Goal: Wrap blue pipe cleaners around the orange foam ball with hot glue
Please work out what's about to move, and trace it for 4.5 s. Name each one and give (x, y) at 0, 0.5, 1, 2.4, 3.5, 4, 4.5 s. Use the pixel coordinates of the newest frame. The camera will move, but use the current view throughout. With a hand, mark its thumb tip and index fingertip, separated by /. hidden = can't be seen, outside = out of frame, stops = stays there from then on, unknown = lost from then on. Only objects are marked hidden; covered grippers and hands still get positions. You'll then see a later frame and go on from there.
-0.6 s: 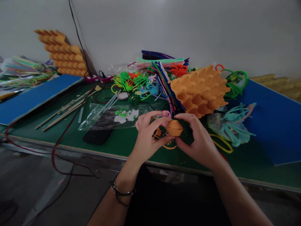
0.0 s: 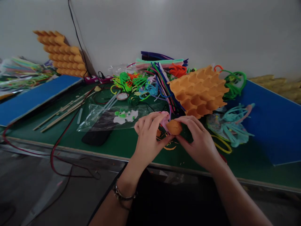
orange foam ball: (174, 127) (177, 127) (177, 127) (182, 125) (184, 126) (186, 123) (186, 120)
left hand: (174, 134)/(168, 115) (175, 132)/(166, 114) (174, 131)/(164, 114) (182, 134)/(182, 148) (169, 125)/(169, 129) (157, 121)/(158, 127) (155, 117)/(159, 121)
right hand: (177, 131)/(173, 123) (176, 134)/(177, 122) (176, 133)/(178, 120) (177, 133)/(179, 117) (183, 136)/(180, 121) (183, 131)/(182, 119) (183, 126)/(184, 117)

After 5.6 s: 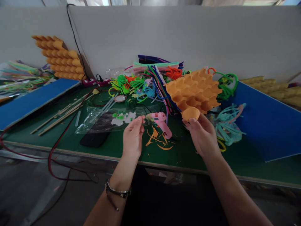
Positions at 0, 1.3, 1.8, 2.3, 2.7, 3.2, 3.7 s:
orange foam ball: (190, 114) (186, 116) (184, 118) (182, 118) stops
left hand: (143, 114)/(143, 119) (155, 121)/(156, 127) (157, 123)/(159, 133) (158, 122)/(152, 133) (147, 116)/(148, 127) (150, 117)/(150, 125) (148, 117)/(149, 123)
right hand: (189, 117)/(188, 114) (184, 120)/(184, 115) (181, 122)/(181, 116) (180, 122)/(180, 117) (179, 123)/(179, 117) stops

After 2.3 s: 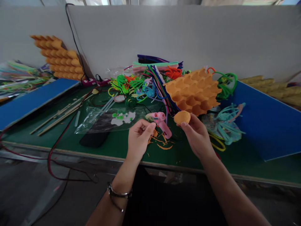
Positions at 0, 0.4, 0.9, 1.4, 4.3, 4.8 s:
orange foam ball: (182, 118) (181, 119) (180, 119) (180, 119) (172, 124) (172, 122)
left hand: (158, 121)/(152, 133) (147, 115)/(147, 126) (149, 117)/(150, 124) (148, 117)/(149, 122) unknown
right hand: (179, 122)/(179, 117) (178, 123)/(178, 116) (177, 123)/(178, 117) (177, 123)/(178, 117) (169, 128)/(169, 122) (170, 123)/(168, 120)

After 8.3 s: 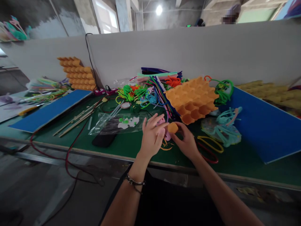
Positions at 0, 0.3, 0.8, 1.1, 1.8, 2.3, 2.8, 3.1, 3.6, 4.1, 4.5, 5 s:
orange foam ball: (173, 128) (172, 128) (172, 128) (172, 129) (173, 127) (174, 127) (171, 130) (159, 134) (169, 117) (152, 129) (154, 129) (153, 132)
pink hot glue gun: (162, 122) (162, 122) (162, 122) (162, 122) (162, 122) (162, 122) (162, 122) (159, 123) (171, 105) (151, 117) (153, 117) (152, 120)
clear plastic bag with green and white patches: (120, 124) (120, 124) (120, 124) (120, 124) (120, 124) (127, 122) (128, 123) (131, 130) (136, 134) (141, 127) (135, 127) (135, 127)
left hand: (165, 128)/(170, 124) (163, 127)/(169, 124) (163, 127)/(168, 125) (164, 127)/(168, 122) (131, 129)/(133, 122) (111, 126)/(110, 113) (115, 123)/(106, 114) (119, 131)/(115, 132) (122, 141)/(121, 142) (129, 137)/(126, 131) (102, 128)/(102, 122) (99, 138)/(99, 130)
right hand: (170, 132)/(171, 124) (169, 133)/(171, 124) (169, 133)/(170, 125) (169, 133)/(171, 125) (171, 131)/(173, 124) (171, 132)/(173, 124) (169, 134)/(170, 129) (156, 139)/(157, 134) (166, 118)/(165, 117) (148, 129)/(148, 125) (151, 135)/(151, 129) (151, 136)/(152, 132)

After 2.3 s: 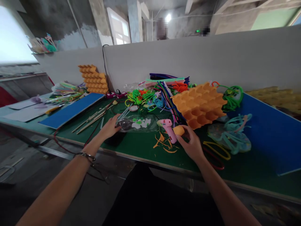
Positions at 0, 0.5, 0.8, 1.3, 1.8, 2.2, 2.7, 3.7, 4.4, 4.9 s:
orange foam ball: (179, 131) (176, 134) (165, 137) (175, 121) (158, 131) (160, 132) (159, 135) (159, 135) (160, 134) (162, 134)
pink hot glue gun: (167, 126) (167, 126) (165, 126) (176, 110) (158, 120) (159, 120) (159, 123) stops
clear plastic bag with green and white patches: (135, 124) (136, 125) (138, 132) (142, 135) (147, 130) (142, 129) stops
left hand: (120, 127)/(120, 115) (125, 124)/(117, 115) (129, 131)/(125, 132) (130, 141)/(129, 141) (137, 138)/(134, 132) (113, 128)/(113, 123) (110, 137)/(110, 130) (116, 129)/(114, 126) unknown
right hand: (176, 135)/(178, 128) (174, 138)/(175, 132) (161, 141)/(162, 137) (172, 122)/(171, 121) (154, 131)/(155, 127) (157, 137)/(157, 132) (156, 138)/(157, 134) (156, 139)/(157, 134) (156, 137)/(158, 131) (157, 135)/(157, 129)

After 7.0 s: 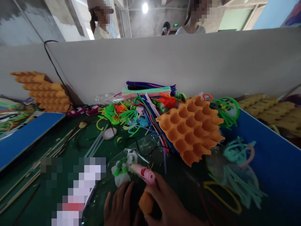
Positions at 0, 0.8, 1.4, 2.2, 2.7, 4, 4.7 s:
orange foam ball: (146, 203) (151, 189) (166, 173) (163, 169) (163, 172) (169, 173) (182, 168)
pink hot glue gun: (146, 175) (152, 164) (168, 154) (165, 150) (164, 151) (168, 150) (184, 147)
clear plastic bag with green and white patches: (120, 176) (116, 180) (127, 165) (119, 168) (119, 168) (119, 168) (117, 170)
orange foam scraps: hidden hidden (155, 209) (169, 211) hidden hidden (161, 189)
left hand: (130, 204)/(132, 184) (126, 203)/(132, 182) (126, 182)/(133, 167) outside/(170, 178) (164, 180)/(165, 164) (161, 179)/(160, 175) (146, 158)/(150, 152)
right hand: (145, 222)/(142, 195) (149, 201)/(147, 185) (164, 177)/(164, 168) (163, 175)/(162, 166) (162, 180)/(160, 167) (167, 180)/(164, 166) (179, 172)/(179, 161)

